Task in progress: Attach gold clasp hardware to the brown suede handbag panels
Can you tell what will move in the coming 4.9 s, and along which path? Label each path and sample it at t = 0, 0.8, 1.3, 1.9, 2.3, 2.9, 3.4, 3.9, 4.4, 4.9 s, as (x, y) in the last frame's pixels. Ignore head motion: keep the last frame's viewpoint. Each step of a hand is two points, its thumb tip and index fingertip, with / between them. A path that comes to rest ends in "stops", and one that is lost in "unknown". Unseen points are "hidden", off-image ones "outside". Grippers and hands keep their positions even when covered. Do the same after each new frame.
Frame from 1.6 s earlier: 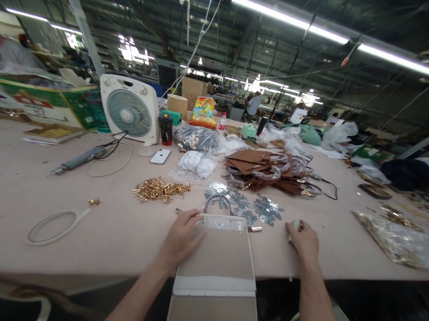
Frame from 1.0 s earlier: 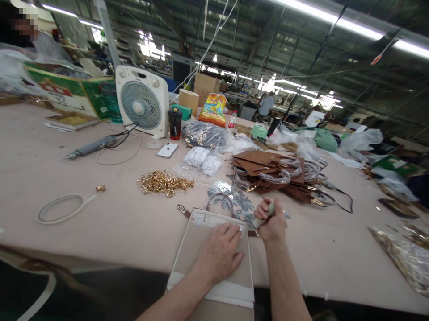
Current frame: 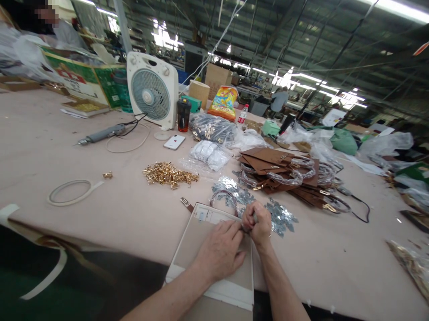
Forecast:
grey cylindrical pressing tool: (252, 220) (256, 235) (253, 225) (267, 227) (262, 227) (258, 227) (235, 209) (234, 208) (232, 213) (232, 221)
left hand: (246, 255)/(246, 237) (250, 255)/(246, 227) (251, 256)/(245, 224) (251, 256)/(244, 222) (239, 246)/(239, 216) (223, 229)/(226, 222) (221, 227)/(225, 220) stops
right hand: (257, 205)/(252, 216) (269, 230)/(258, 240) (264, 212)/(257, 224) (271, 212)/(264, 224) (274, 212)/(267, 223) (273, 213)/(265, 222) (243, 189)/(237, 199) (241, 190)/(236, 201) (240, 198)/(235, 209) (235, 212)/(232, 222)

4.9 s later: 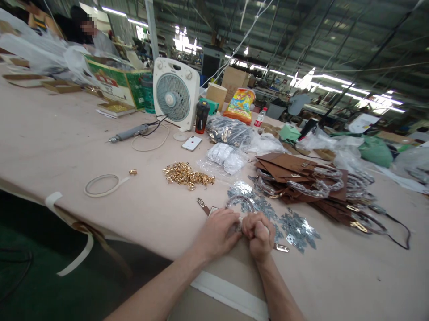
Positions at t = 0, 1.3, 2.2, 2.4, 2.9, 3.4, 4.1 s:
grey cylindrical pressing tool: (254, 229) (252, 221) (248, 221) (248, 224) (248, 223) (257, 226) (251, 223)
right hand: (257, 220)/(253, 231) (260, 205)/(257, 218) (251, 204)/(250, 218) (246, 210)/(247, 225) (250, 209)/(249, 224) (266, 211)/(263, 227) (253, 206)/(253, 223)

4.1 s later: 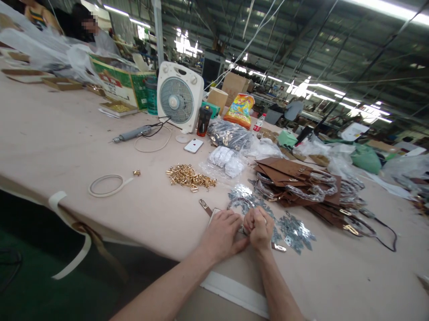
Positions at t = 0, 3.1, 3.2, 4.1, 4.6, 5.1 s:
grey cylindrical pressing tool: (255, 225) hidden hidden (255, 219) (229, 207) (220, 209)
left hand: (248, 241)/(248, 226) (245, 244)/(243, 225) (246, 244)/(243, 226) (220, 232)/(222, 214) (221, 229)/(220, 223) (219, 226)/(221, 222)

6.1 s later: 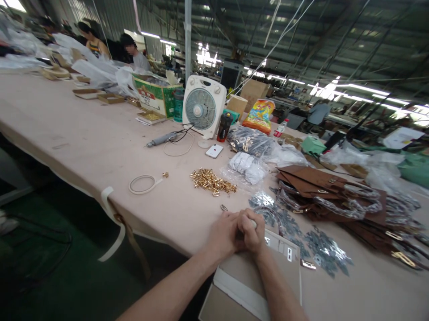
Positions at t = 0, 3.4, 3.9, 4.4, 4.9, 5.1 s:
grey cylindrical pressing tool: (249, 228) hidden hidden (377, 312) stops
long white sticker backing strip: (122, 230) (112, 246) (124, 256) (152, 263) stops
left hand: (247, 239)/(247, 227) (99, 193)/(97, 203) (159, 204)/(160, 210) (257, 254)/(262, 258) (254, 256)/(264, 257) (253, 255)/(259, 248)

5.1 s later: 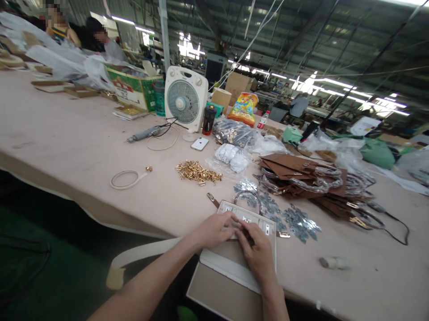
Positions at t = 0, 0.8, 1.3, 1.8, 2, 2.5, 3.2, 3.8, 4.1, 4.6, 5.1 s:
long white sticker backing strip: (142, 251) (142, 250) (141, 250) (145, 250) (164, 243) (161, 244) (160, 243) (140, 251) stops
left hand: (234, 231)/(240, 225) (235, 231)/(238, 233) (236, 231)/(239, 235) (236, 225)/(236, 231) (239, 226)/(239, 234) (239, 229)/(240, 234) (239, 228)/(241, 232) (230, 235)/(241, 209) (228, 239)/(239, 208) (229, 236)/(242, 225) (232, 232)/(234, 237)
right hand: (241, 232)/(237, 222) (241, 233)/(237, 229) (242, 233)/(238, 234) (263, 237)/(260, 237) (289, 229)/(286, 230) (274, 222)/(273, 229) (268, 226)/(269, 216) (271, 220)/(274, 215) (235, 233)/(230, 222) (236, 233)/(230, 232) (236, 234)/(231, 232)

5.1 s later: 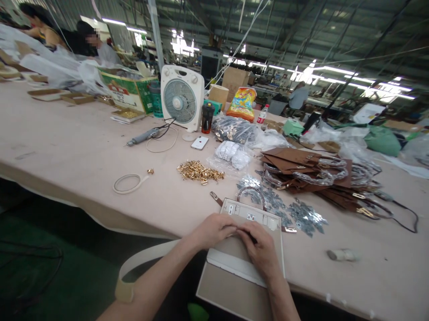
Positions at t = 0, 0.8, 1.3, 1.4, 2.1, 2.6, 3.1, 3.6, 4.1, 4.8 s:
long white sticker backing strip: (146, 255) (146, 254) (156, 250) (153, 252) (149, 253) (150, 252) (148, 253) (148, 253) (150, 252) (152, 251)
left hand: (237, 230)/(239, 235) (236, 230)/(236, 235) (236, 229)/(236, 234) (236, 229)/(237, 234) (235, 230)/(236, 234) (235, 227)/(236, 232) (235, 233)/(242, 216) (230, 237)/(236, 204) (229, 237)/(237, 213) (226, 229)/(229, 232)
right hand: (241, 232)/(236, 230) (240, 231)/(236, 234) (270, 220)/(266, 220) (264, 215)/(261, 216) (251, 209)/(249, 214) (250, 211)/(249, 205) (257, 208)/(255, 204) (233, 232)/(227, 222) (233, 233)/(227, 226) (233, 239)/(229, 240)

